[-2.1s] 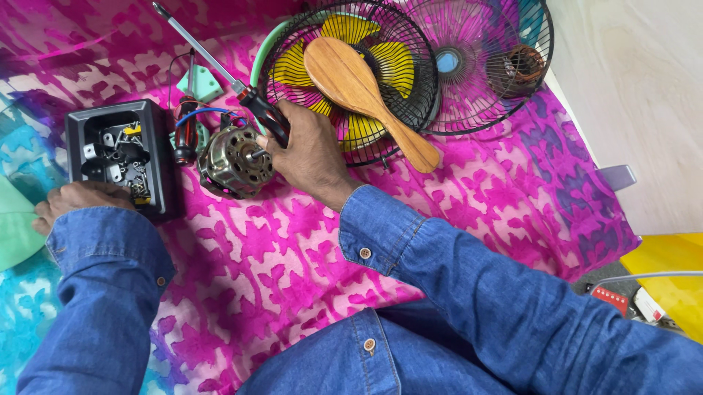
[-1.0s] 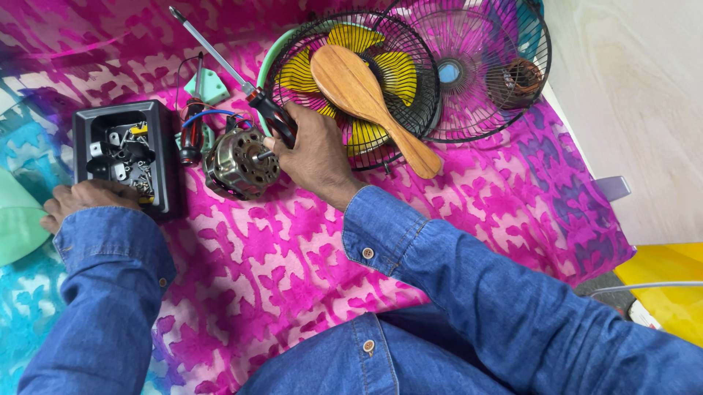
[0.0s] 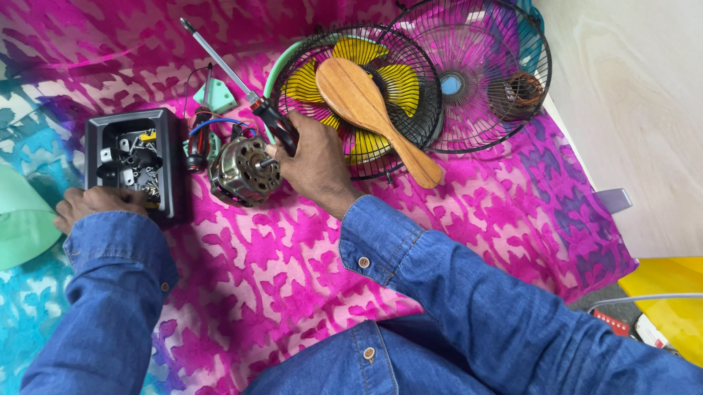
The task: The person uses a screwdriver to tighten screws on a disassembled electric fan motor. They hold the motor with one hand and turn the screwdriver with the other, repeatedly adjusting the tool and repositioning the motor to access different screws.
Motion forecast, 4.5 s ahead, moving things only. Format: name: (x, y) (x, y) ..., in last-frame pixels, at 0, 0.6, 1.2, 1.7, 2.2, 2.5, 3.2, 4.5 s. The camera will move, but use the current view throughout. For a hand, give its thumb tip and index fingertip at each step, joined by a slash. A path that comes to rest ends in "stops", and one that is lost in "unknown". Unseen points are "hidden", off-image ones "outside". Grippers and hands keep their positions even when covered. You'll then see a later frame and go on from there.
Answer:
long screwdriver with black and red handle: (252, 97) (256, 94) (275, 91) (299, 101) (270, 90) (264, 97) (277, 98) (248, 118)
metal fan motor with wires: (245, 171) (247, 169) (250, 169) (261, 175) (262, 179) (262, 179) (261, 174) (247, 170)
thin metal bolt: hidden hidden hidden (156, 174) (232, 160) hidden hidden (249, 151)
left hand: (131, 197)/(122, 200) (139, 198)/(130, 200) (118, 178)/(112, 186) (172, 160)/(164, 156) (246, 165)/(238, 147) (264, 154)/(260, 137) (297, 197)/(229, 167) (266, 181)/(217, 161)
right hand: (267, 148)/(286, 140) (271, 146)/(289, 140) (285, 148)/(300, 143) (300, 154)/(317, 151) (266, 123)/(267, 118) (267, 147)/(270, 144) (284, 149)/(287, 141) (265, 159)/(261, 149)

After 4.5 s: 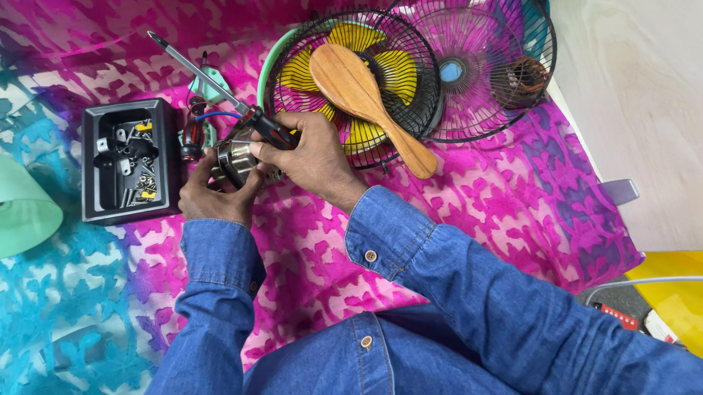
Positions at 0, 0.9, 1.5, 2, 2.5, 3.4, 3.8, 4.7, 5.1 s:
long screwdriver with black and red handle: (239, 106) (240, 113) (241, 112) (240, 111) (228, 97) (200, 116) (205, 129) (261, 128) (244, 141)
metal fan motor with wires: (241, 160) (240, 159) (239, 158) (239, 154) (232, 140) (232, 158) (237, 166) (255, 169) (257, 178)
left hand: (261, 172)/(211, 152) (258, 168)/(202, 147) (257, 171)/(203, 150) (259, 165)/(204, 144) (253, 141)/(210, 142) (259, 166)/(209, 140) (265, 175)/(217, 145) (221, 162)/(198, 155) (121, 176)/(118, 165)
right hand: (258, 149)/(255, 139) (254, 152)/(259, 147) (254, 152)/(257, 144) (254, 149)/(258, 143) (250, 130)/(257, 115) (223, 152)/(235, 126) (227, 164)/(236, 152) (282, 165)/(284, 142) (256, 180)/(269, 156)

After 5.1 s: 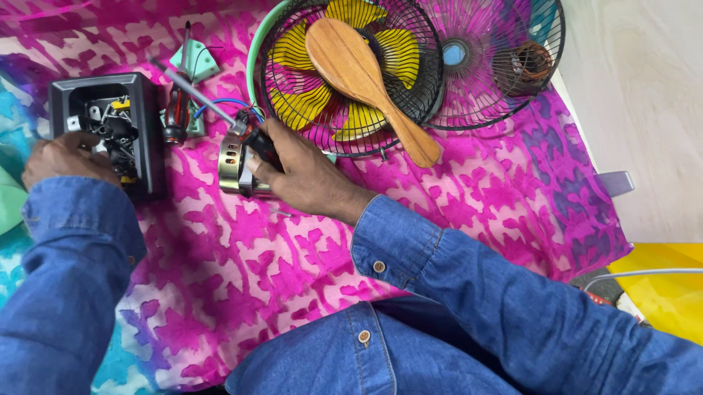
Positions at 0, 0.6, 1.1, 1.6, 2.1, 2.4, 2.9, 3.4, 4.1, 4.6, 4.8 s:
long screwdriver with black and red handle: (235, 125) (247, 241) (254, 246) (262, 231) (284, 219) (308, 198) (333, 131) (241, 105) (219, 131) (222, 135) (230, 137)
metal fan motor with wires: (248, 165) (253, 161) (253, 161) (253, 161) (256, 159) (260, 156) (256, 141) (242, 142) (236, 137) (238, 136) (243, 136)
left hand: (95, 159)/(92, 146) (109, 156)/(109, 152) (109, 156)/(103, 156) (170, 157)/(166, 148) (255, 158)/(251, 157) (253, 140)/(257, 142) (233, 100)/(232, 110) (191, 96)/(208, 106) (159, 116)/(182, 116) (174, 123)/(184, 122) (180, 127)/(185, 121)
right hand: (249, 167)/(262, 141) (272, 247)/(259, 215) (290, 250)/(267, 227) (302, 239)/(281, 225) (308, 235)/(308, 226) (317, 230)/(320, 223) (318, 176)/(326, 175) (238, 140)/(257, 131) (236, 158)/(248, 144) (241, 159)/(236, 129) (247, 160)/(254, 135)

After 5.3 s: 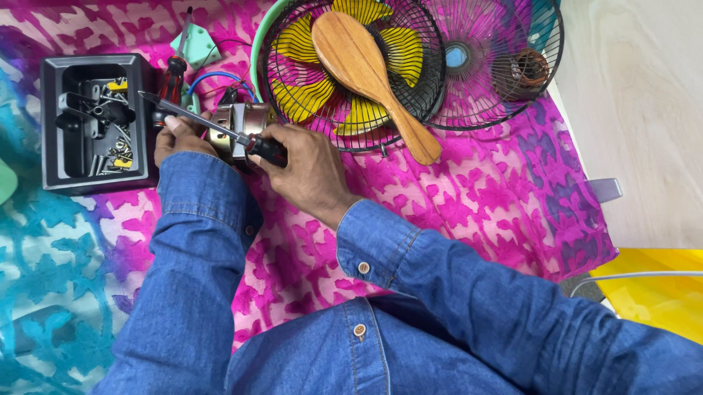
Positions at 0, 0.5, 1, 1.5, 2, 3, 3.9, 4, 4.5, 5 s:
long screwdriver with black and red handle: (236, 136) (245, 138) (280, 121) (259, 110) (258, 87) (275, 105) (275, 111) (273, 109) (269, 85) (278, 117)
metal fan motor with wires: (241, 133) (239, 136) (244, 141) (238, 143) (250, 148) (254, 152) (255, 154) (253, 152) (258, 148) (265, 159)
left hand: (167, 117)/(181, 117) (179, 121)/(190, 123) (208, 163)/(210, 169) (199, 149)/(198, 158) (208, 144)/(207, 151) (215, 145)/(210, 133) (210, 143)/(212, 141) (204, 137)/(205, 135) (206, 140)/(203, 140) (213, 153)/(209, 147)
right hand: (250, 159)/(259, 145) (251, 169)/(258, 162) (270, 161)/(295, 144) (240, 149)/(265, 135) (231, 135)/(278, 143) (245, 144)/(287, 156) (245, 150)/(290, 156) (245, 150)/(286, 160) (255, 122)/(298, 117) (271, 167)/(287, 121)

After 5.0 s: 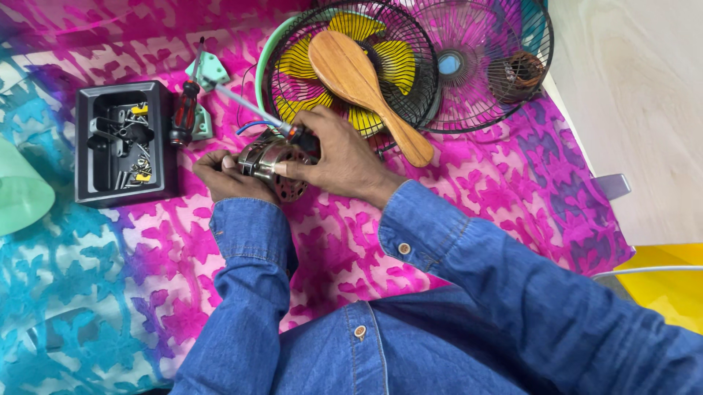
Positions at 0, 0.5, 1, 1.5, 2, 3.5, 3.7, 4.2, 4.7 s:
long screwdriver with black and red handle: (281, 126) (233, 142) (242, 136) (245, 140) (246, 144) (245, 126) (248, 121) (240, 103) (237, 100)
left hand: (227, 164)/(223, 158) (228, 152)/(223, 151) (233, 159)/(221, 148) (238, 162)/(230, 156) (239, 165)/(230, 158) (235, 155)/(233, 157) (262, 168)/(239, 157) (256, 162)/(234, 146) (241, 152)/(228, 144)
right hand: (275, 172)/(290, 130) (246, 171)/(257, 154) (246, 166)/(261, 150) (246, 169)/(259, 147) (247, 173)/(258, 153) (251, 165)/(257, 149) (260, 163)/(254, 142) (235, 133)/(257, 142) (237, 125)/(251, 137)

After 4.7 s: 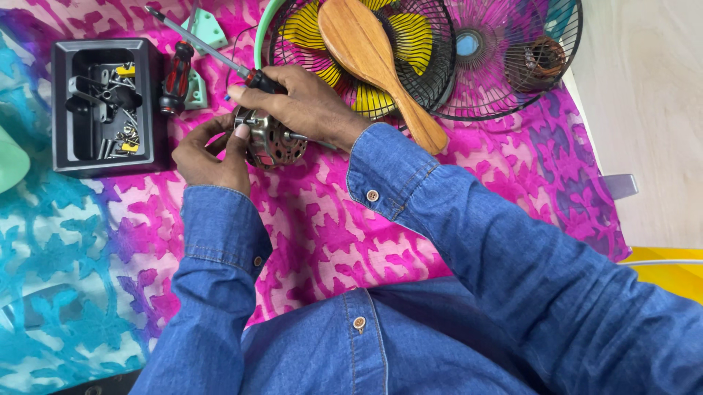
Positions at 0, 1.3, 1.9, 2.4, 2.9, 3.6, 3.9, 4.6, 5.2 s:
long screwdriver with black and red handle: (241, 70) (315, 120) (313, 117) (304, 95) (314, 83) (330, 87) (324, 82) (320, 85) (322, 90)
metal fan motor with wires: (270, 136) (271, 128) (272, 128) (268, 125) (273, 122) stops
left hand: (242, 128)/(227, 118) (233, 124)/(228, 120) (234, 122)/(228, 120) (229, 118)/(227, 117) stops
right hand: (240, 98)/(254, 112) (348, 137)/(334, 111) (344, 140)/(326, 120) (304, 114)/(310, 78) (326, 86)/(331, 48) (358, 94)/(351, 39) (339, 84)/(348, 35) (338, 68)/(351, 32) (352, 101)/(347, 47)

